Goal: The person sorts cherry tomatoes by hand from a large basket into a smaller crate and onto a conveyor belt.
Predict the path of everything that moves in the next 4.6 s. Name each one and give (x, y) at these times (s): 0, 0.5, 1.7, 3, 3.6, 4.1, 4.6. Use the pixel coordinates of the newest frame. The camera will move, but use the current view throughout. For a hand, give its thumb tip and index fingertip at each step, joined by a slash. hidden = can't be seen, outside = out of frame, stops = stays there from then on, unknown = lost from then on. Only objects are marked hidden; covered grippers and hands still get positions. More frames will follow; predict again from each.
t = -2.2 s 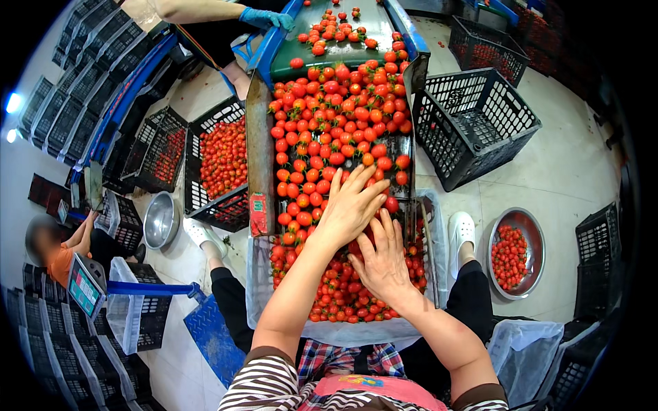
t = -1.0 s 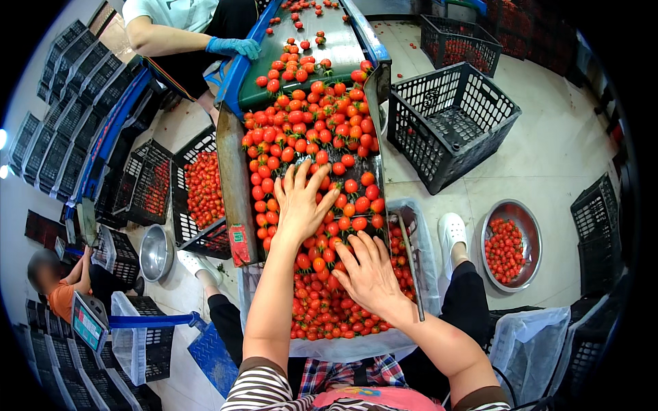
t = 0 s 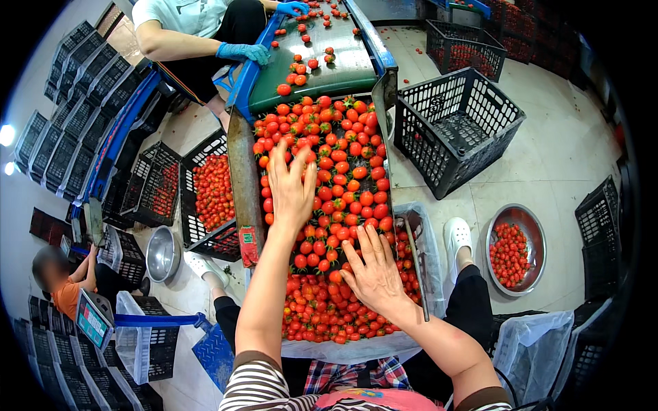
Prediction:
left hand: (313, 166)/(308, 148) (332, 201)/(322, 176) (373, 165)/(361, 132) (363, 189)/(365, 172) (324, 220)/(319, 200) (380, 211)/(372, 174) (386, 210)/(383, 191)
right hand: (342, 274)/(347, 244) (341, 275)/(344, 245) (348, 269)/(351, 241) (343, 275)/(349, 250) (348, 282)/(346, 273) (342, 306)/(340, 298) (346, 306)/(342, 300)

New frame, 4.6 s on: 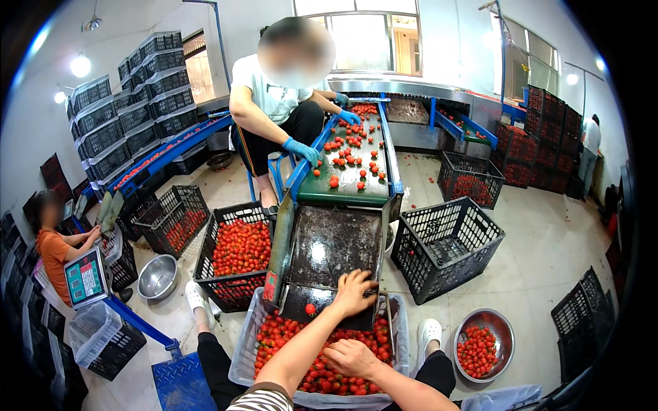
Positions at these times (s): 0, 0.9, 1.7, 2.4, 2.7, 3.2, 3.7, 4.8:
metal chute gate with lever: (327, 306) (329, 297) (332, 282) stops
yellow-green cherry tomato: hidden hidden hidden (378, 352) (390, 349) hidden hidden (347, 361)
left hand: (374, 297)/(374, 282) (281, 378)/(283, 374) (306, 372)/(286, 338) (387, 364)/(385, 342) (353, 402)/(361, 391) (285, 348)/(291, 343) (296, 389)/(295, 368) (334, 362)/(339, 357)
right hand: (327, 358)/(326, 351) (410, 276)/(414, 273) (345, 350)/(335, 342) (376, 355)/(376, 349) (388, 351)/(389, 345) (387, 350)/(388, 345) (391, 348)/(392, 344) (349, 370)/(347, 358)

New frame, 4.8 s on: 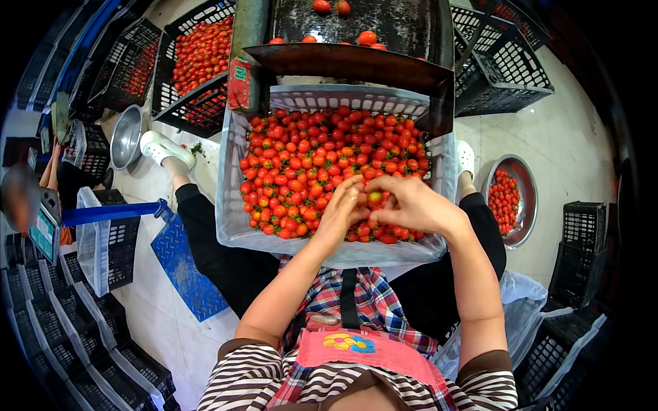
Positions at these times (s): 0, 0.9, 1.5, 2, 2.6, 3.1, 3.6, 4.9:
metal chute gate with lever: (350, 64) (350, 64) (349, 110) (348, 120) (342, 107) (343, 99) (333, 62) (352, 60)
left hand: (354, 192)/(360, 182) (306, 225)/(298, 187) (311, 212)/(307, 197) (325, 71)/(308, 49) (379, 146)/(381, 128) (318, 228)/(319, 218) (318, 218)/(319, 213) (338, 222)/(336, 219)
right hand: (379, 211)/(374, 190) (453, 105)/(460, 91) (452, 121)/(451, 118) (430, 153)/(444, 148) (430, 154)/(440, 144) (438, 90)/(445, 90) (427, 42)/(433, 38) (465, 145)/(479, 129)

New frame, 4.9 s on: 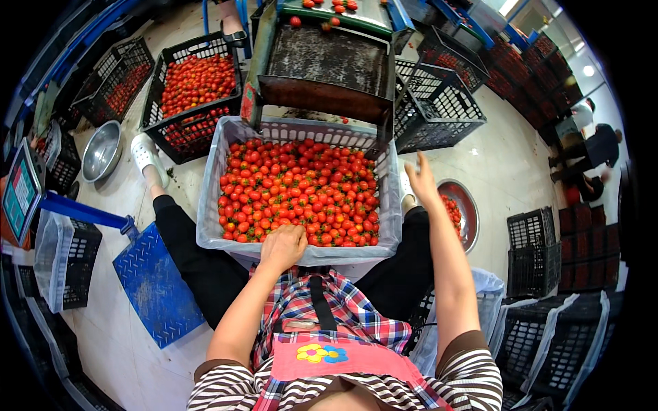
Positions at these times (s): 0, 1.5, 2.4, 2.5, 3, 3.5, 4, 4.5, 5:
left hand: (300, 234)/(298, 233) (282, 226)/(282, 219) (287, 221)/(284, 218) (285, 221)/(283, 218) (264, 190)/(261, 187) (231, 173)/(227, 168) (179, 99)/(187, 100) (328, 178)/(310, 160) (345, 246)/(352, 230)
right hand: (402, 164)/(414, 152) (344, 178)/(342, 165) (232, 134)/(223, 127) (244, 163)/(235, 155) (407, 167)/(405, 162) (394, 171)/(396, 169) stops

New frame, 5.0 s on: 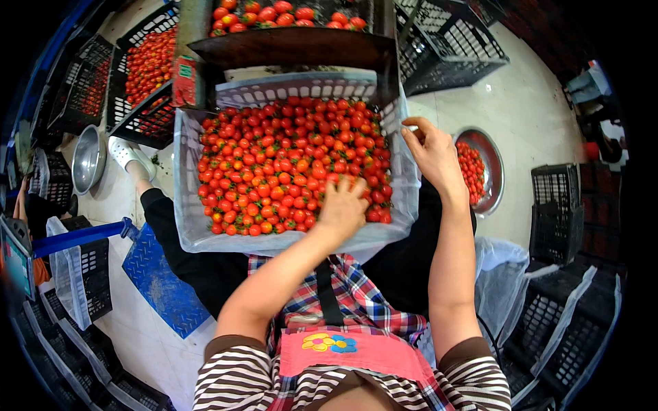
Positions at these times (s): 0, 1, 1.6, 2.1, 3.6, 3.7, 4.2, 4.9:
white-lined crate of tomatoes: (296, 164) (296, 164) (296, 164) (296, 164) (314, 145) (301, 153) (286, 150) (281, 139)
left hand: (355, 217)/(363, 198) (369, 199)/(364, 163) (385, 207)/(387, 182) (316, 158)/(318, 146) (214, 163)/(199, 146) (202, 171)/(193, 162) (208, 174)/(190, 157) (207, 182)/(200, 169)
right hand: (407, 131)/(408, 125) (539, 143)/(524, 131) (535, 137)/(532, 127) (538, 140)/(533, 131) (442, 117)/(447, 104) (431, 107)/(434, 97) (386, 153)/(411, 135) (390, 162)/(401, 156)

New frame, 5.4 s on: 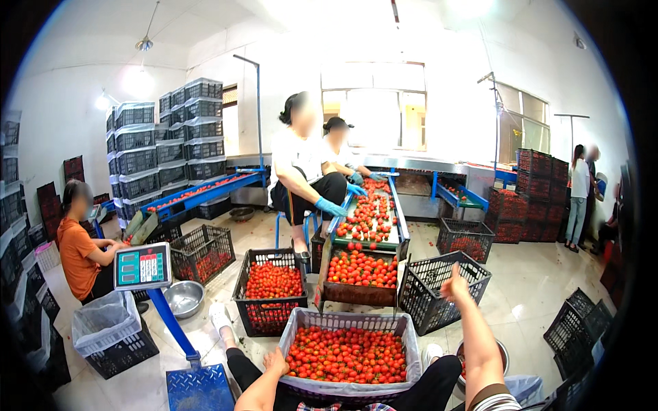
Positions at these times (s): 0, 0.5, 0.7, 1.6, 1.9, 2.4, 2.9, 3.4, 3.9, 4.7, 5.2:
left hand: (286, 362)/(276, 347) (289, 366)/(278, 348) (282, 365)/(275, 348) (274, 370)/(266, 352) (264, 373)/(260, 353) (268, 370)/(264, 351) (269, 372)/(264, 351) (266, 371)/(262, 351) (267, 373)/(262, 351) (228, 352)/(219, 345) (225, 359)/(208, 354)
right hand: (455, 262)/(443, 287) (419, 336)/(429, 330) (395, 377)/(412, 363) (411, 328)/(413, 328) (409, 336)/(407, 337) (399, 346)/(407, 349) (395, 350)/(402, 348) (395, 351)/(403, 350) (395, 350)/(402, 350) (402, 351)/(409, 351) (403, 352)/(412, 353)

